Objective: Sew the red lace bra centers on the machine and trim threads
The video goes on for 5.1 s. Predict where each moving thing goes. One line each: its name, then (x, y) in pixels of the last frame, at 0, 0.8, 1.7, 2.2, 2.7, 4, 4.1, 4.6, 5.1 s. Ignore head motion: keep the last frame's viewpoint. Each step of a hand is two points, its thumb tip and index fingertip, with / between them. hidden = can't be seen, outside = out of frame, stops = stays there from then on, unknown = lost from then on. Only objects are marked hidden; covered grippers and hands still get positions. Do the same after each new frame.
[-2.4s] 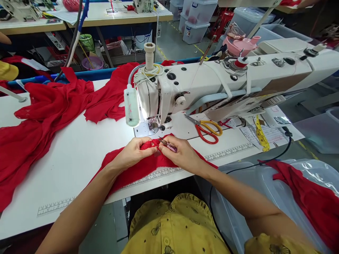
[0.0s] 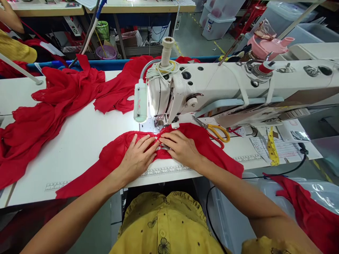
left hand: (155, 153)/(160, 142) (153, 146)/(156, 141) (150, 146)/(159, 139) (151, 146)/(157, 138) (151, 147)/(157, 141) (151, 147)/(157, 141) (150, 147)/(157, 141) (151, 145)/(153, 137) (148, 144)/(151, 137)
right hand: (169, 145)/(160, 140) (163, 147)/(157, 140) stops

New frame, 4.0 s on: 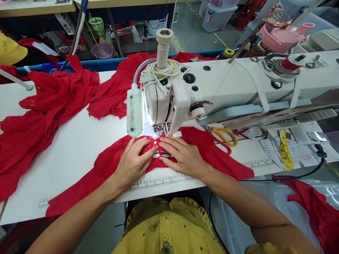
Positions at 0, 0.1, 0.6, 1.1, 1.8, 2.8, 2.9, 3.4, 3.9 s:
small metal thread snips: (165, 155) (165, 155) (165, 154) (166, 153) (168, 153) (169, 155) (169, 156) (170, 158) (196, 121)
left hand: (150, 155)/(157, 149) (150, 155)/(157, 148) (150, 153)/(152, 144) (147, 152)/(150, 145) (147, 153)/(149, 146) (153, 158)/(150, 145) (153, 158)/(150, 145) (153, 159)/(150, 146) (149, 150)/(149, 142)
right hand: (161, 156)/(159, 143) (161, 156)/(158, 145) (162, 156)/(160, 145) (162, 155)/(161, 144) (162, 158)/(161, 147) (163, 162)/(162, 145) (163, 161)/(162, 146) (163, 163)/(161, 147) (196, 122)/(204, 128)

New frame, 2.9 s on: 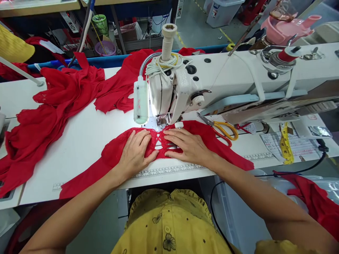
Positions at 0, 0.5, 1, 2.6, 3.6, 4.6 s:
red lace bra: (158, 143) (159, 143) (160, 142) (133, 178) (64, 135) (117, 136)
small metal thread snips: (172, 147) (172, 148) (198, 115) (197, 115) (197, 115) hidden
left hand: (156, 149)/(153, 137) (156, 151)/(153, 138) (153, 141)/(152, 134) (140, 176)/(136, 172) (112, 152)/(120, 153) (147, 146)/(152, 141)
right hand: (166, 152)/(165, 138) (165, 154)/(164, 139) (198, 116)/(206, 122) (159, 164)/(149, 161) (119, 129)/(112, 131) (171, 130)/(164, 131)

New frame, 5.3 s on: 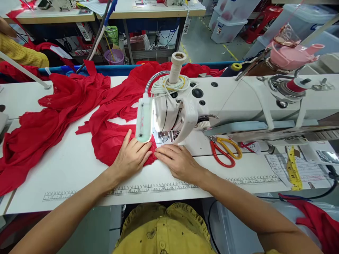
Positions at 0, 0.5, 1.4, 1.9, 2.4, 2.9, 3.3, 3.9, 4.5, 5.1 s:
red lace bra: (117, 141) (121, 140) (123, 131) (121, 131) stops
left hand: (150, 151)/(152, 143) (151, 153)/(156, 148) (154, 141)/(158, 136) (155, 143)/(159, 139) (155, 150)/(160, 143) (153, 150)/(159, 143) (154, 149)/(159, 142) (155, 148)/(161, 142) (148, 148)/(159, 145) (152, 146)/(161, 141)
right hand: (167, 157)/(154, 155) (173, 154)/(159, 148) (175, 150)/(160, 141) (174, 150)/(161, 145) (176, 151)/(161, 143) (176, 151)/(165, 149) (176, 152)/(165, 150) (179, 148)/(169, 148) (176, 151)/(161, 141) (177, 148)/(172, 153)

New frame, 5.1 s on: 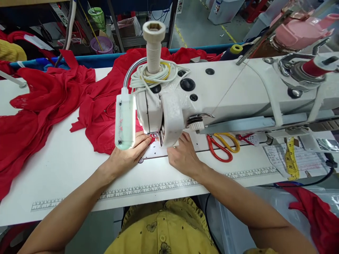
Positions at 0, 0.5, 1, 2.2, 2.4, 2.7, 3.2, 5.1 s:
left hand: (144, 145)/(153, 139) (144, 143)/(146, 141) (140, 148)/(154, 143) (143, 145)/(151, 140) (143, 143)/(151, 139) (143, 144)/(149, 137) (142, 143)/(150, 138) (138, 145)/(151, 140)
right hand: (172, 145)/(167, 150) (159, 143)/(157, 141) (164, 145)/(154, 144) (162, 149)/(155, 141) (162, 147)/(154, 140) (162, 149)/(151, 145) (162, 145)/(161, 151) (165, 145)/(169, 154)

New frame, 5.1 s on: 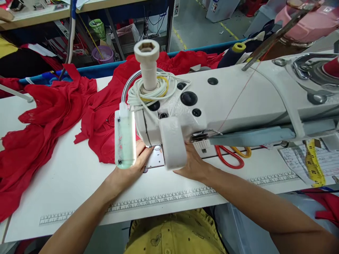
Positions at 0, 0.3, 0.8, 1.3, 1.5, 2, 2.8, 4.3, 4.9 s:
red lace bra: (106, 143) (104, 141) (106, 142) (106, 142) (92, 161) (170, 216) (161, 174) (160, 168) (158, 169)
left hand: (141, 155)/(153, 148) (141, 153)/(148, 151) (141, 150)/(151, 144) (139, 146)/(141, 146) (124, 167)/(126, 167) (124, 201)/(123, 187) (174, 194)/(167, 169) (155, 174)/(161, 162) (153, 173)/(163, 163)
right hand: (168, 154)/(174, 163) (169, 154)/(177, 165) (178, 143)/(173, 148) (167, 149)/(171, 156) (146, 176)/(146, 172) (210, 197)/(206, 188) (162, 153)/(166, 155) (171, 163)/(165, 156) (162, 154)/(159, 149)

